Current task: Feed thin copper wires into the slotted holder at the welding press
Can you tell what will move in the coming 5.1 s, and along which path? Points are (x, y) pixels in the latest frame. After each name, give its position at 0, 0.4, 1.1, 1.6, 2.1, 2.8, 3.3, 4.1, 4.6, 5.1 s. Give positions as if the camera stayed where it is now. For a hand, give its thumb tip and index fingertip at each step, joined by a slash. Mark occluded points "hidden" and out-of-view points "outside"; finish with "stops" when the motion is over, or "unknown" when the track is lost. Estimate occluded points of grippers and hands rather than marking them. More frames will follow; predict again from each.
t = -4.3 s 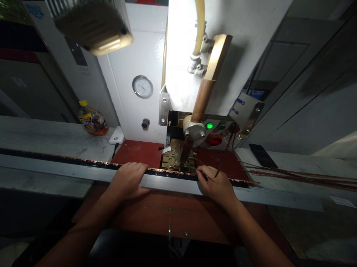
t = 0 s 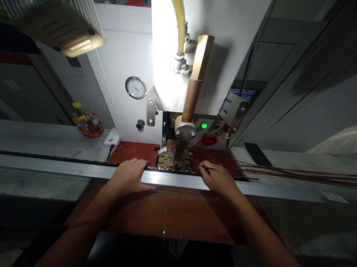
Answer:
thin black-sleeved wire with copper tip: (208, 170) (208, 169) (208, 169) (209, 168) (202, 165) (196, 167) stops
left hand: (155, 188)/(149, 166) (151, 188)/(145, 166) (151, 186)/(143, 172) stops
right hand: (201, 167)/(199, 169) (201, 167)/(199, 169) (201, 167)/(199, 169) (202, 165)/(199, 168) (194, 163)/(192, 164) (189, 166)/(188, 167) stops

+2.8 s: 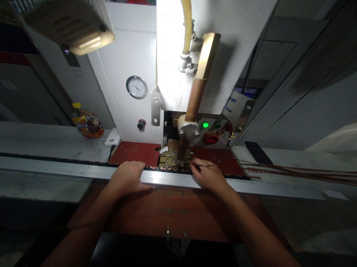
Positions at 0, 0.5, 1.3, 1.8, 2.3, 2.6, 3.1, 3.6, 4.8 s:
long aluminium rail with black slotted holder: (171, 177) (172, 177) (172, 177) (172, 177) (172, 177) (173, 179) (176, 184) (177, 184) (181, 184)
thin black-sleeved wire with copper tip: (199, 167) (199, 167) (198, 168) (199, 168) (198, 168) (199, 171) (200, 175) (201, 176) (207, 175)
right hand: (192, 165)/(190, 166) (192, 165)/(191, 167) (192, 166)/(190, 168) (192, 166)/(190, 168) (192, 166)/(191, 168) (193, 168)/(191, 170) (193, 171)/(192, 174) (194, 171)/(192, 174) (200, 172)/(198, 174)

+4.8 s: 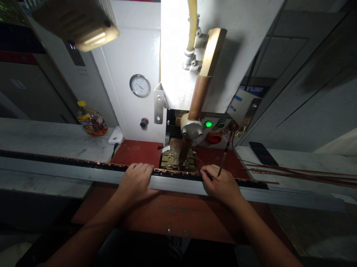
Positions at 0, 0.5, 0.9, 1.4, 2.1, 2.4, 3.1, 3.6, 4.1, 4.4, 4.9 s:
thin black-sleeved wire with copper tip: (209, 175) (211, 175) (213, 175) (214, 176) (213, 172) (213, 171) (211, 168) stops
left hand: (161, 187)/(153, 173) (163, 187)/(154, 175) (165, 187)/(155, 175) (166, 186)/(156, 175) (168, 186)/(156, 174) (167, 187)/(156, 173) (168, 187)/(157, 173) (167, 187)/(157, 172) (158, 188)/(153, 163) (154, 186)/(149, 165) (155, 185)/(146, 170)

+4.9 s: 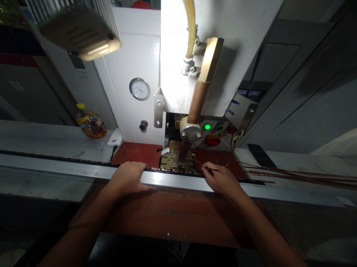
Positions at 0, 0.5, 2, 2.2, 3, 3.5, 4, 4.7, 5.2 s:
long aluminium rail with black slotted holder: (184, 180) (183, 180) (183, 180) (184, 180) (184, 180) (184, 180) (183, 180) (184, 181) (186, 187)
thin black-sleeved wire with copper tip: (211, 171) (210, 167) (201, 168) (201, 168) (201, 168) (200, 169) (201, 169) (201, 172) (202, 177)
right hand: (204, 169)/(202, 171) (203, 165)/(202, 169) (194, 167)/(192, 169) (194, 167)/(192, 169) (193, 167)/(192, 169) (193, 168)/(192, 169) (193, 168)/(193, 169) (194, 169)/(193, 171) (196, 173)/(194, 175)

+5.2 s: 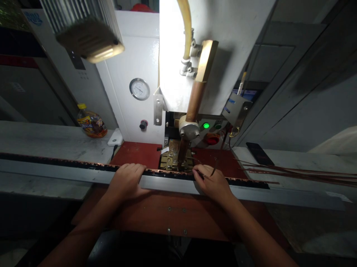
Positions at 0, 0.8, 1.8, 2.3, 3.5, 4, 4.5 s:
long aluminium rail with black slotted holder: (186, 184) (186, 184) (191, 185) (194, 186) (195, 185) (194, 182) (193, 180)
thin black-sleeved wire with copper tip: (201, 174) (202, 175) (208, 176) (211, 175) (213, 175) (212, 172) (211, 170)
left hand: (152, 187)/(144, 174) (152, 187)/(145, 174) (160, 188)/(151, 175) (164, 189)/(154, 174) (166, 188)/(156, 175) stops
right hand: (195, 170)/(193, 173) (195, 171)/(193, 173) (202, 171)/(200, 174) (205, 171)/(203, 173) (206, 171)/(204, 173) (206, 168)/(203, 171) (205, 167)/(202, 169)

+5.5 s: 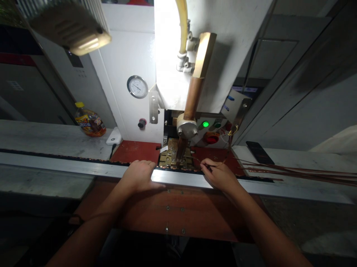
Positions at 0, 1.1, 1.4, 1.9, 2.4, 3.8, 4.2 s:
thin black-sleeved wire with copper tip: (209, 167) (209, 167) (209, 167) (209, 167) (209, 165) (198, 164) (198, 166)
left hand: (164, 186)/(154, 172) (164, 190)/(157, 167) (156, 188)/(152, 159) (152, 186)/(146, 166) (153, 184)/(144, 170) stops
right hand: (203, 165)/(201, 168) (203, 165)/(201, 168) (203, 165)/(201, 168) (203, 165)/(201, 168) (202, 164)/(200, 167) (192, 163)/(190, 165) (191, 165)/(190, 167)

